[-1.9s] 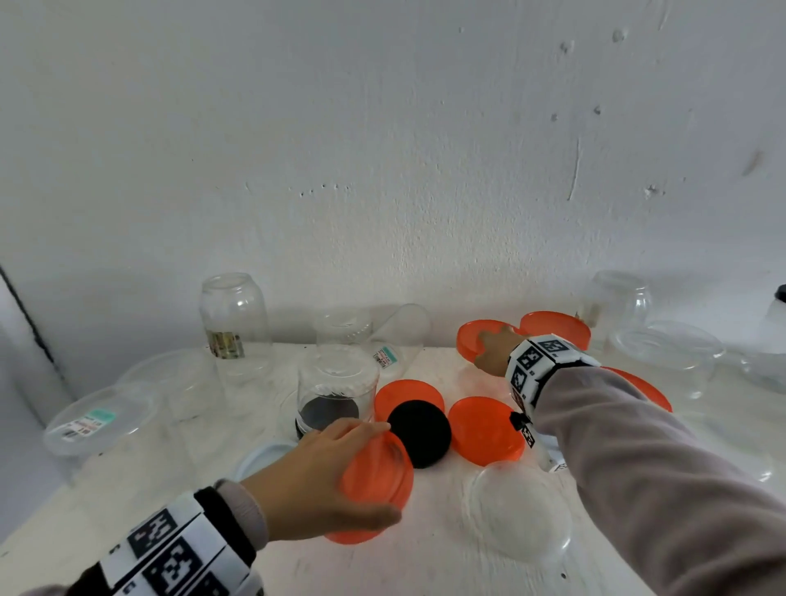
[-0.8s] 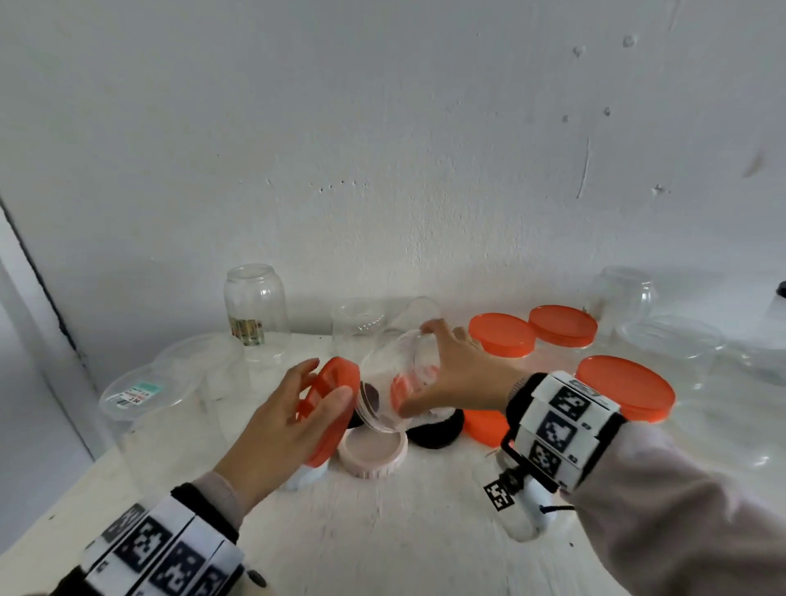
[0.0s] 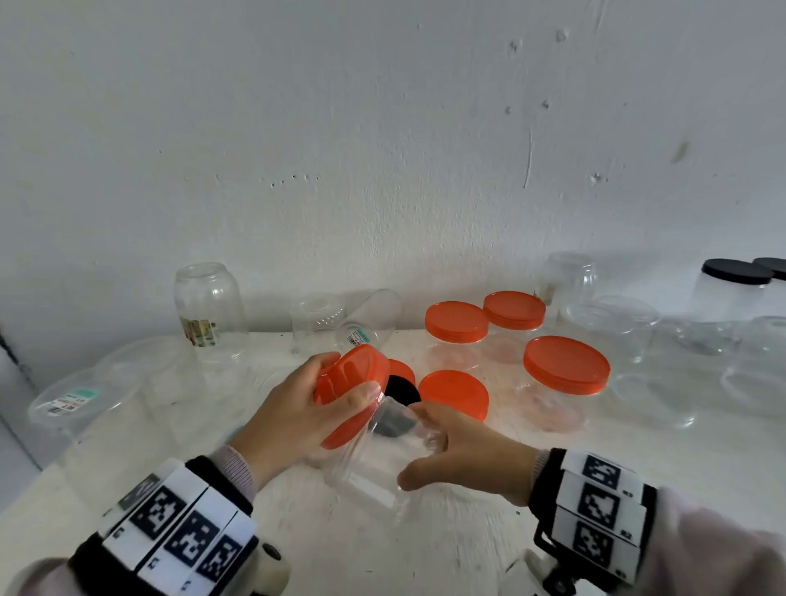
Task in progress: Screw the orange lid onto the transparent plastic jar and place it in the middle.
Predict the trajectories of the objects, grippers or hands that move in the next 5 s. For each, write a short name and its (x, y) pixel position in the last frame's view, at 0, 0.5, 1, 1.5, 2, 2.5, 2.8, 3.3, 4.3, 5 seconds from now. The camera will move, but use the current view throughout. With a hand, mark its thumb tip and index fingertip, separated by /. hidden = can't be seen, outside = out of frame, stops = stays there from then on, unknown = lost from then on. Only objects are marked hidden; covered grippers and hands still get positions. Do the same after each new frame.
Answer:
orange screw lid: (351, 393) (384, 411) (405, 437) (387, 442) (389, 447) stops
small transparent plastic jar: (383, 457) (401, 471) (397, 493) (388, 500) stops
left hand: (374, 388)/(352, 347) (428, 434)/(385, 357) (438, 481)/(399, 369) (388, 516)/(376, 414) (384, 508)/(374, 418) stops
right hand: (389, 482)/(398, 407) (408, 515)/(411, 412) (406, 511)/(408, 411) (364, 479)/(351, 383) (360, 482)/(341, 406) (360, 489)/(342, 407) (373, 497)/(334, 410) (382, 493)/(335, 412) (371, 488)/(338, 412) (360, 493)/(347, 400)

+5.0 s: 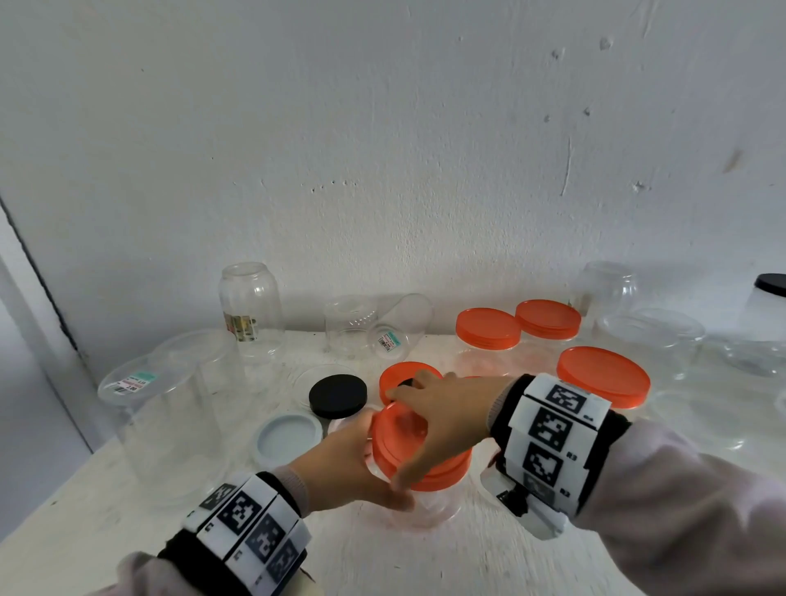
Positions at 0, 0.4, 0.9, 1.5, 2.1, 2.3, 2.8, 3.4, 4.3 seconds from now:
orange screw lid: (420, 447) (420, 448) (418, 446) (418, 447) (418, 448) (422, 446) (425, 444) (433, 359) (519, 371)
small transparent plastic jar: (420, 501) (420, 501) (421, 501) (420, 502) (421, 502) (422, 501) (421, 504) (431, 410) (511, 416)
orange screw lid: (488, 387) (488, 387) (488, 387) (488, 387) (488, 387) (488, 387) (482, 403) (509, 395) (598, 490)
left hand: (419, 502)/(405, 416) (417, 504)/(403, 415) (419, 505)/(404, 415) (419, 507)/(405, 418) (420, 505)/(405, 414) (423, 511)/(410, 419) (437, 502)/(405, 385) (455, 402)/(413, 315) (539, 399)/(485, 335)
right hand: (392, 487)/(380, 399) (385, 487)/(385, 401) (402, 492)/(389, 394) (408, 489)/(385, 396) (390, 479)/(397, 397) (394, 448)/(399, 393) (460, 413)/(477, 372) (482, 426)/(500, 357) (586, 551)/(565, 428)

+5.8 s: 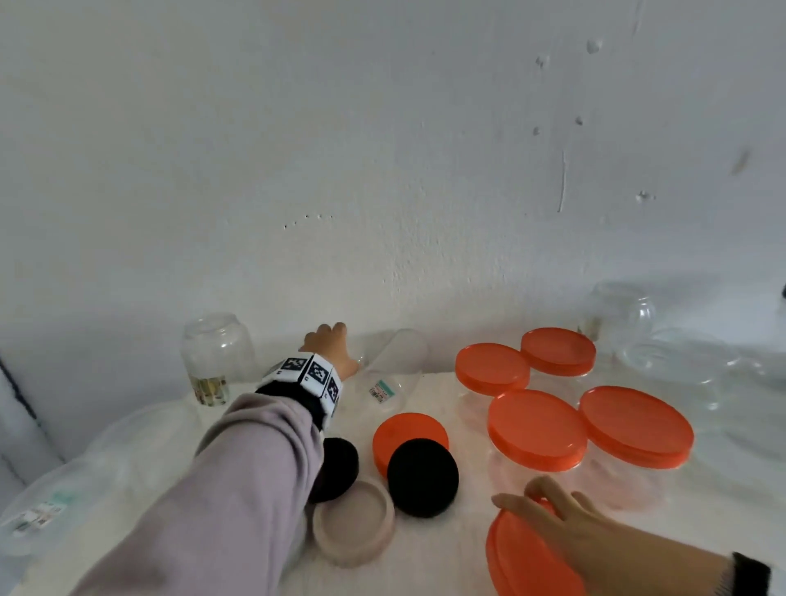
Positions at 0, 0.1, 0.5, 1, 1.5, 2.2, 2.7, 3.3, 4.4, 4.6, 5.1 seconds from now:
orange screw lid: hidden hidden hidden hidden (521, 494) (534, 495) (492, 527) (456, 544) stops
small transparent plastic jar: hidden hidden hidden hidden (383, 426) (433, 503) (441, 538) (450, 576) stops

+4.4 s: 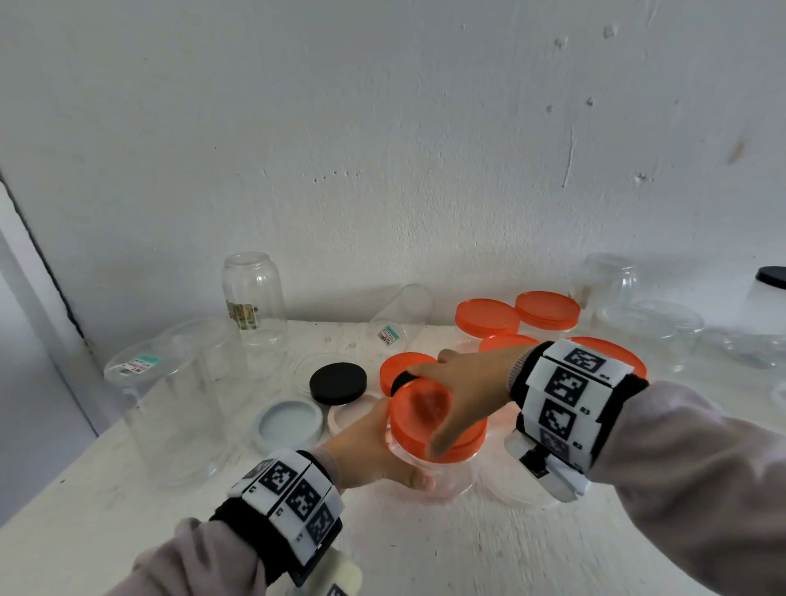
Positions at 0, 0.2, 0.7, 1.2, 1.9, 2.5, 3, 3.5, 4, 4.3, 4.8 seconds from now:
orange screw lid: (437, 420) (438, 421) (438, 421) (436, 422) (438, 421) (437, 423) (436, 421) (436, 421) (449, 418) (479, 410) (557, 374)
small transparent plastic jar: (434, 471) (434, 472) (436, 472) (435, 473) (437, 474) (435, 475) (436, 474) (434, 474) (427, 479) (432, 479) (454, 445)
left hand: (434, 483)/(434, 403) (435, 483)/(432, 403) (434, 483)/(424, 402) (434, 482)/(421, 400) (435, 483)/(421, 399) (436, 484)/(424, 399) (436, 485)/(422, 401) (436, 487)/(424, 403) (433, 494)/(425, 396) (462, 487)/(425, 366) (526, 446)/(462, 333)
right hand: (420, 457)/(404, 376) (416, 458)/(397, 382) (408, 456)/(400, 385) (405, 450)/(394, 384) (414, 457)/(394, 383) (421, 463)/(393, 385) (419, 463)/(397, 378) (404, 446)/(421, 380) (620, 320)/(634, 300) (612, 341)/(629, 311) (631, 334)/(655, 289)

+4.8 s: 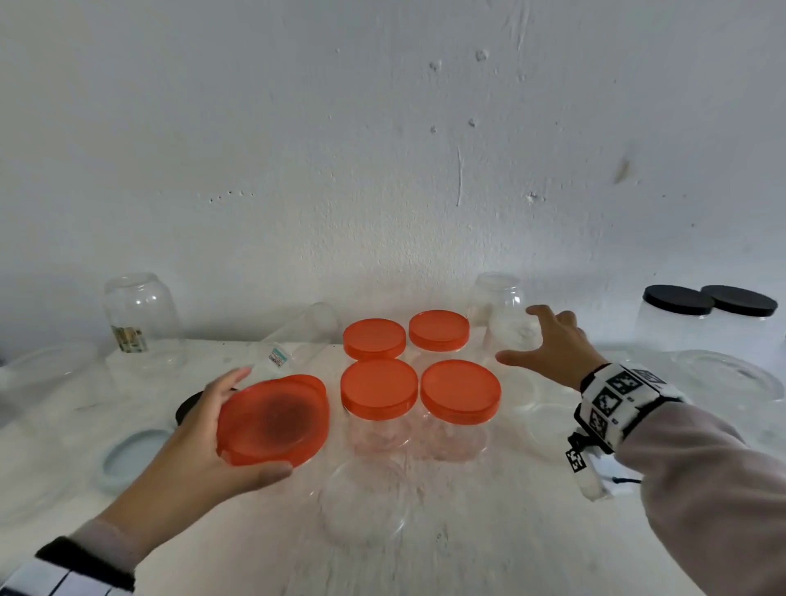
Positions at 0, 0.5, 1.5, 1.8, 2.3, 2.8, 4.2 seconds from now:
orange screw lid: (274, 421) (502, 460) (501, 450) stops
small transparent plastic jar: (280, 479) (495, 518) (489, 503) stops
large transparent plastic jar: (522, 350) (613, 375) (784, 459) (770, 475) (707, 457) (651, 498) (662, 522)
clear plastic lid: (556, 429) (556, 429) (575, 424) (570, 422) (608, 351) (659, 403) (666, 461)
left hand: (292, 489)/(260, 367) (531, 519)/(484, 389) (614, 459)/(566, 414) (617, 452)/(561, 415) (663, 346)/(593, 353) (724, 438)/(632, 365) (691, 558)/(586, 422)
right hand: (495, 358)/(530, 311) (617, 402)/(646, 320) outside outside (760, 507)/(731, 485) (663, 559)/(664, 468) (693, 515)/(634, 392)

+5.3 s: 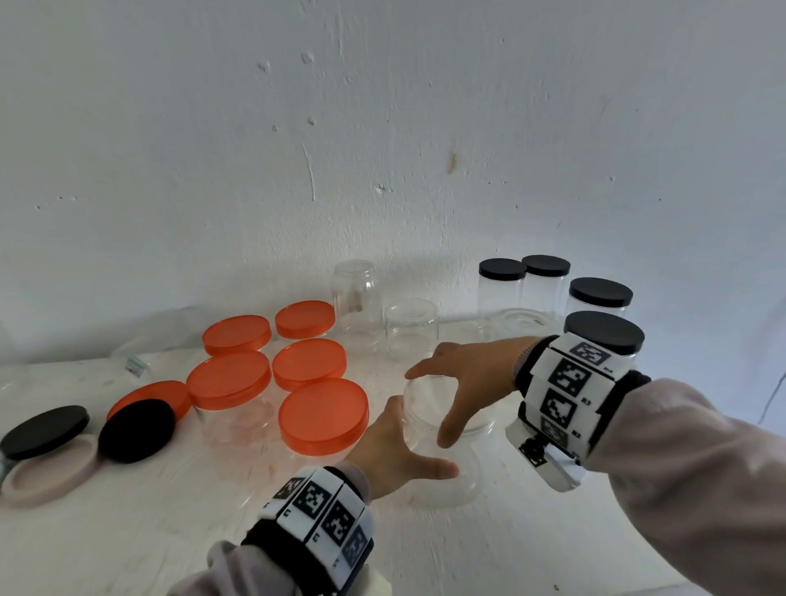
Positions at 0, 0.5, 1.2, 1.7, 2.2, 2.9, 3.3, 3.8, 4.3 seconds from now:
large transparent plastic jar: (445, 452) (446, 453) (447, 453) (383, 385) (154, 275) (220, 293) (217, 305) (215, 312) (215, 312)
clear plastic lid: (447, 403) (448, 405) (448, 408) (362, 332) (131, 240) (214, 271) (213, 290) (211, 296) (211, 296)
large transparent plastic jar: (522, 329) (522, 329) (522, 329) (486, 351) (466, 348) (417, 326) (382, 327) (364, 336) (336, 329)
left hand: (463, 465)/(416, 393) (461, 466)/(418, 393) (461, 476)/(421, 397) (370, 411)/(354, 322) (178, 286)/(120, 253) (230, 309)/(192, 279) (231, 324)/(192, 304) (200, 342)/(182, 340) (213, 474)/(202, 436)
right hand: (432, 449)/(401, 374) (430, 446)/(405, 368) (456, 334)/(475, 314) (484, 327)/(523, 314) (473, 335)/(509, 310) (448, 368)/(478, 301) (426, 394)/(455, 311) (407, 358)/(466, 335) (418, 331)/(431, 347)

